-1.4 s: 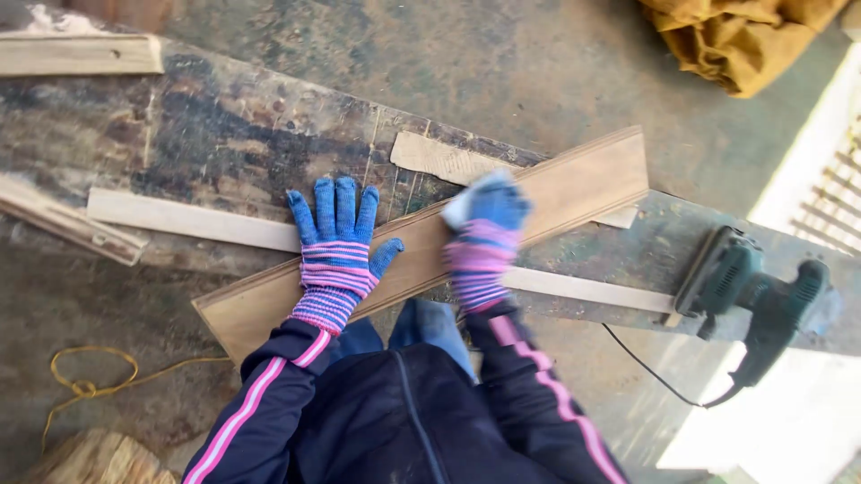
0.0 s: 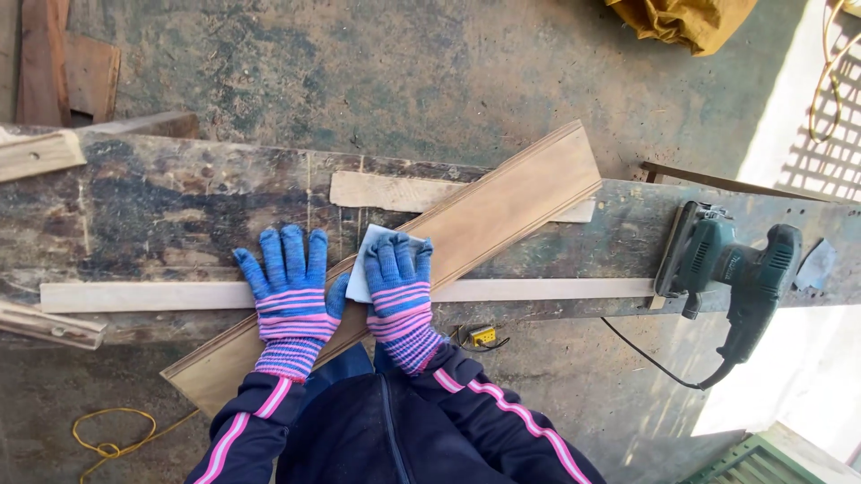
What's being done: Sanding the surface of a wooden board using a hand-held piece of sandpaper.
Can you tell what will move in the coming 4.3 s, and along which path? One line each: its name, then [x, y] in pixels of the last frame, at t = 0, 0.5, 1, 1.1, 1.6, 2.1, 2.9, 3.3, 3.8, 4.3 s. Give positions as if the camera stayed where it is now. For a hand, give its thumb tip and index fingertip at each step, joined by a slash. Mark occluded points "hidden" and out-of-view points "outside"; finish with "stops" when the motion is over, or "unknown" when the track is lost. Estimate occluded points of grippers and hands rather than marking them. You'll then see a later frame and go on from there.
wide wooden board with grooved edges: [393, 273] [397, 273] [413, 269] [409, 278] [417, 279] [392, 304] [381, 304] [389, 295] [417, 274] [399, 313]
pale blue piece of sandpaper: [382, 263] [459, 204] [549, 186] [536, 205] [407, 291] [206, 384] [306, 331] [371, 300] [572, 224] [451, 285]
left hand: [349, 281]/[315, 232] [349, 279]/[314, 231] [301, 320]/[224, 289] [228, 361]/[134, 361] [250, 397]/[272, 369] [237, 389]/[234, 363] [186, 393]/[199, 370] [197, 384]/[201, 368] [230, 370]/[222, 346] [243, 399]/[241, 374]
right hand: [383, 297]/[378, 239] [457, 233]/[460, 198] [530, 203]/[536, 180] [515, 220]/[521, 195] [407, 322]/[394, 284] [239, 392]/[195, 387] [322, 348]/[288, 337] [380, 323]/[357, 299] [549, 229]/[555, 221] [453, 304]/[448, 286]

